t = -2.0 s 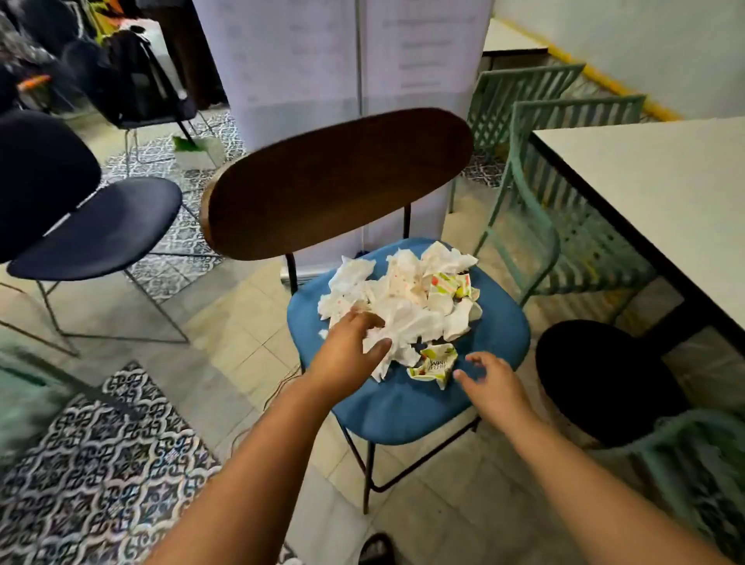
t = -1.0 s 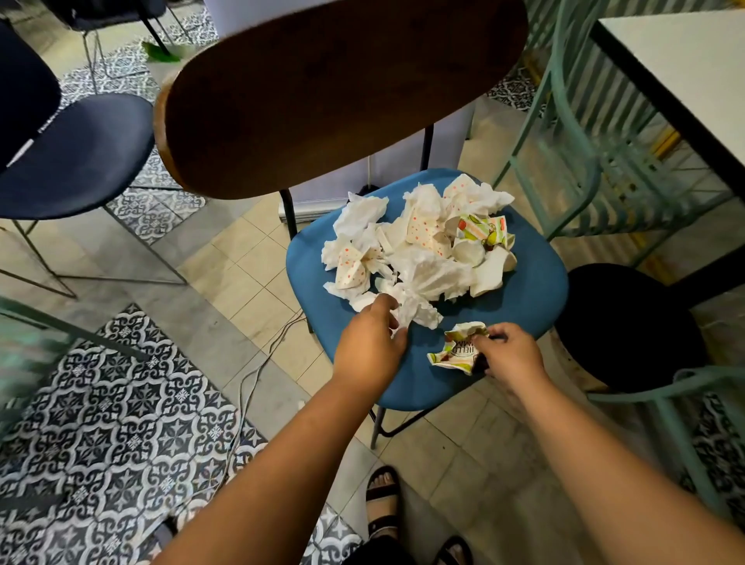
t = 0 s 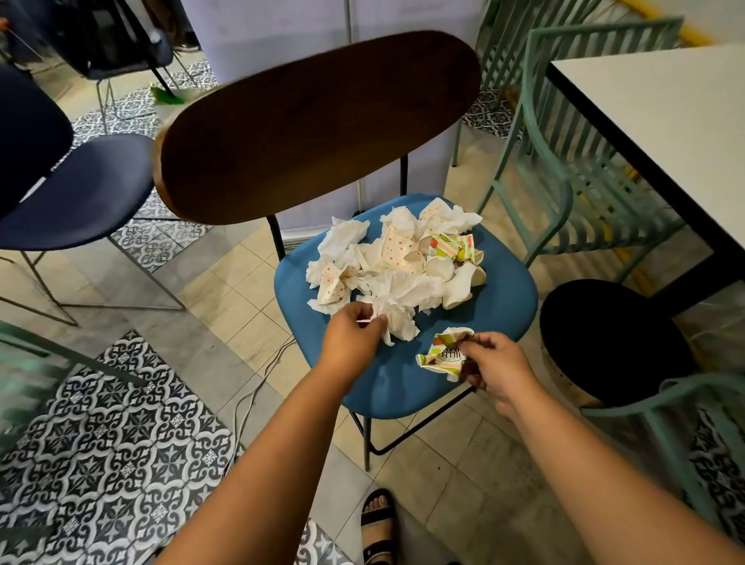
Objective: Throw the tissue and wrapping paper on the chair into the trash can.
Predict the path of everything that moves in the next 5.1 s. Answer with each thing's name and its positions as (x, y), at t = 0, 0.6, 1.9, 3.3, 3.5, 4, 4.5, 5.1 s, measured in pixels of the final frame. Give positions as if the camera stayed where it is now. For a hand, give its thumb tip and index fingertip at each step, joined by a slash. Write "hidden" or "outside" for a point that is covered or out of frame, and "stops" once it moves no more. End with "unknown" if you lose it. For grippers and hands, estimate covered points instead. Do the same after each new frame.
crumpled yellow-green printed wrapper: (445, 353) (444, 345) (663, 366) outside outside hidden hidden hidden
small stained white tissue: (377, 317) (374, 318) (616, 308) outside outside outside hidden hidden
left hand: (383, 311)/(380, 315) (381, 312)/(368, 314) (592, 314)/(580, 313) outside outside outside outside outside/(738, 484)
right hand: (459, 341)/(462, 337) (459, 332)/(460, 329) (683, 366)/(691, 365) outside outside outside outside (735, 511)/outside

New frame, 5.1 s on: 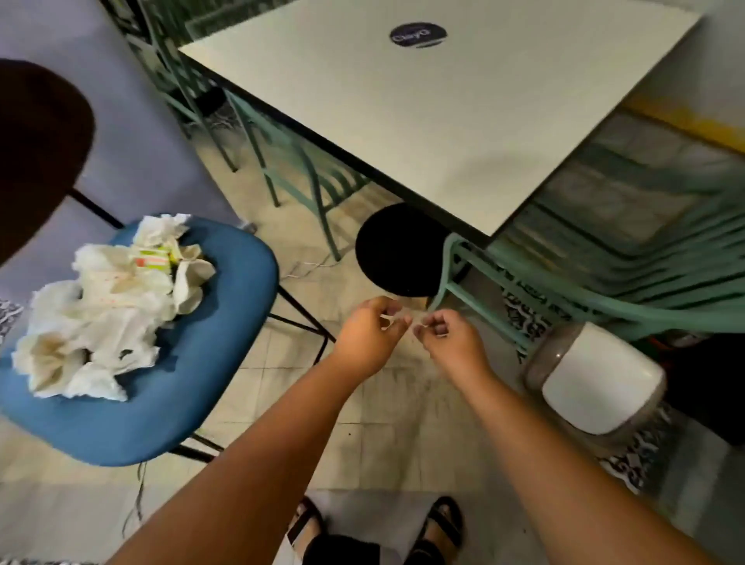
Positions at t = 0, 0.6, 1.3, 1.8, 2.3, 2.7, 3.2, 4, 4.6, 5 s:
crumpled white tissue: (172, 225) (172, 225) (172, 225) (156, 220) (154, 214) (141, 215) (131, 211) (415, 327) (566, 386) hidden
crumpled off-white tissue: (99, 260) (99, 260) (99, 260) (99, 260) (87, 259) (75, 259) (59, 248) (364, 312) (541, 360) (538, 367)
white trash can swing lid: (601, 380) (601, 380) (601, 380) (601, 380) (601, 380) (601, 380) (601, 380) (601, 380) (601, 380) (608, 347)
left hand: (411, 314)/(401, 307) outside (49, 237)/(46, 232) (40, 236)/(31, 238) (73, 259)/(50, 251) (57, 256)/(39, 249) (46, 247)/(33, 236) (348, 314)/(344, 289) (551, 364)/(544, 342) (544, 370)/(540, 352)
right hand: (412, 326)/(422, 325) (114, 317)/(111, 312) (143, 213)/(161, 204) (157, 212)/(149, 204) (151, 208)/(147, 200) (140, 210)/(132, 202) (126, 208)/(122, 200) (420, 343)/(423, 331) (589, 404)/(588, 395) (560, 387)/(556, 383)

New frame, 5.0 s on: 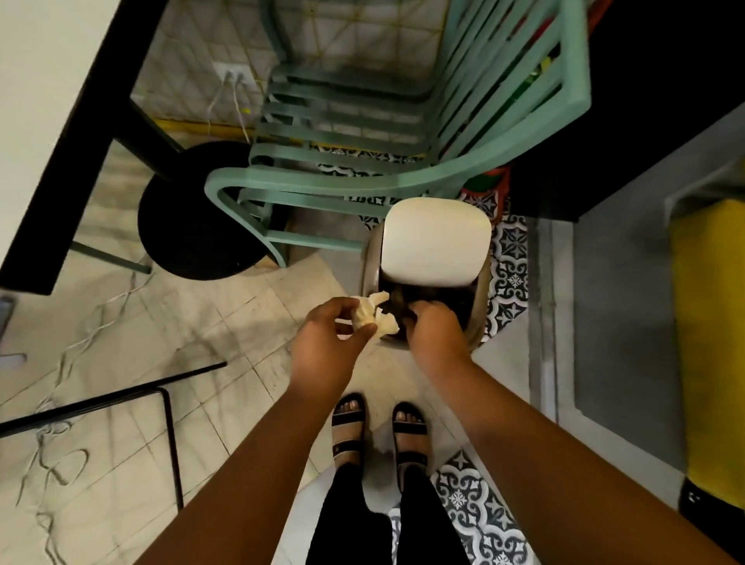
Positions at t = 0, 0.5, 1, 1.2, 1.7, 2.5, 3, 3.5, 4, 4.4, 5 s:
crumpled off-white tissue: (375, 315) (434, 314) hidden hidden hidden hidden hidden hidden hidden hidden hidden
white trash can swing lid: (435, 242) (433, 243) (430, 266) stops
left hand: (375, 325)/(362, 303) (434, 322)/(430, 296) (427, 315)/(415, 309) (342, 309)/(330, 302) outside outside outside outside outside outside outside
right hand: (412, 316)/(409, 309) (465, 350)/(461, 339) (446, 333)/(447, 315) (361, 337)/(362, 312) outside outside outside outside outside outside outside

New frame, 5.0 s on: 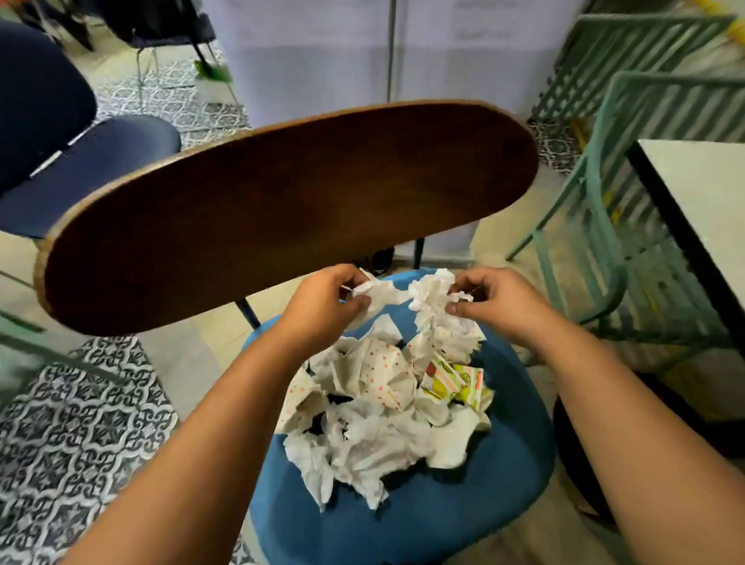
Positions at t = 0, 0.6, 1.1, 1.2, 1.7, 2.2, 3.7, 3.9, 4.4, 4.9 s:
long stained white tissue: (377, 296) (576, 498) outside outside outside outside hidden hidden hidden hidden
ruffled white tissue wad: (439, 303) outside outside outside outside hidden hidden hidden hidden hidden
left hand: (369, 296)/(369, 290) (598, 560)/(593, 529) outside outside outside outside outside outside (416, 385)/(418, 394) (417, 296)/(416, 306)
right hand: (444, 311)/(444, 294) outside outside outside outside outside outside outside (510, 457)/(516, 448) (487, 313)/(491, 316)

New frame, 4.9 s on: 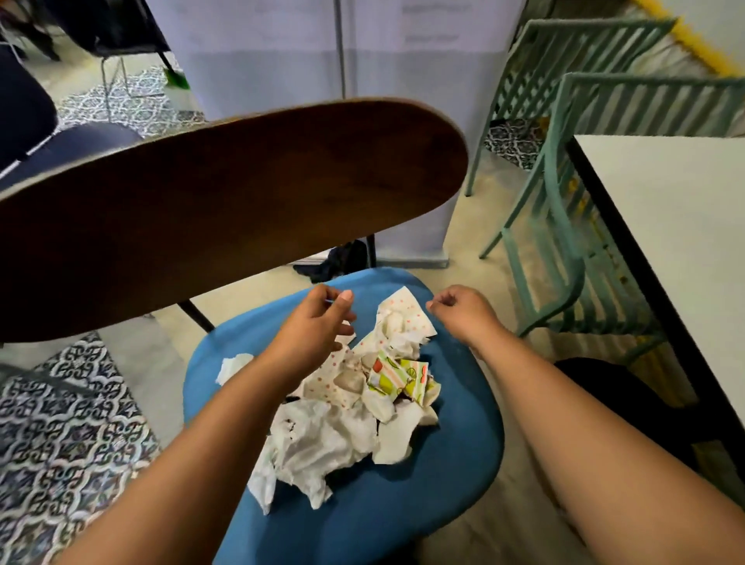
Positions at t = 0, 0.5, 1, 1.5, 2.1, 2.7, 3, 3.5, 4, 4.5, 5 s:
orange-dotted wrapping paper: (404, 315) (393, 318) (417, 294) (442, 292) (517, 391) outside outside outside hidden hidden hidden
small folded white tissue: (405, 345) (405, 345) (408, 329) (416, 334) (449, 406) outside outside outside outside outside hidden
left hand: (347, 288)/(350, 299) (382, 305)/(378, 302) (404, 326)/(405, 308) (408, 322)/(411, 309) (439, 387)/(427, 372) outside outside outside outside outside outside
right hand: (426, 303)/(433, 306) (410, 318)/(415, 321) (434, 292)/(441, 291) (460, 294)/(465, 295) (534, 414)/(548, 409) outside outside outside outside outside outside

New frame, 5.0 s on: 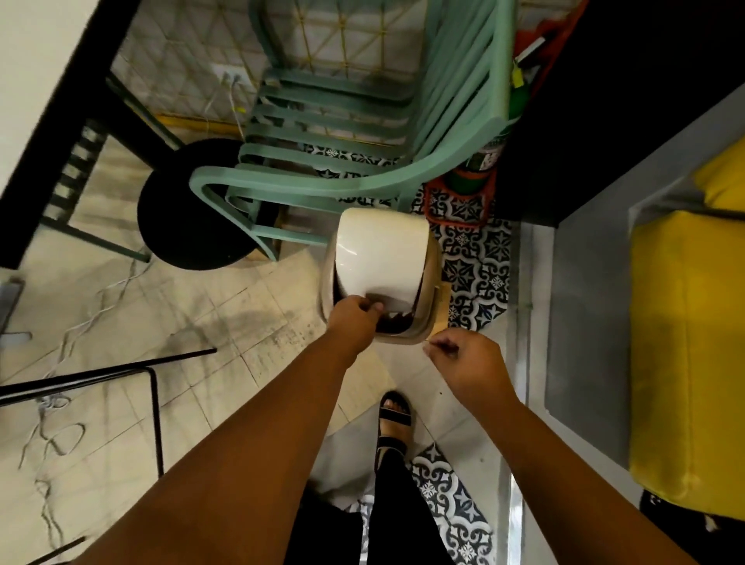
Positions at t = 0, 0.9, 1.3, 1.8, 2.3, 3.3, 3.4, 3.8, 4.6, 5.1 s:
yellow-green printed wrapper piece: outside outside outside outside outside outside outside outside (351, 340) (361, 309)
red and green striped wrapper: outside outside outside outside outside outside outside outside (248, 323) (287, 300)
white trash can swing lid: (381, 259) hidden hidden hidden hidden hidden hidden (386, 267) (386, 267) (392, 239)
left hand: (378, 302)/(374, 306) outside outside outside outside outside outside outside (237, 315)/(222, 311) (278, 304)/(259, 296)
right hand: (427, 346)/(427, 345) outside outside outside outside outside outside outside (361, 336)/(358, 341) (370, 300)/(374, 300)

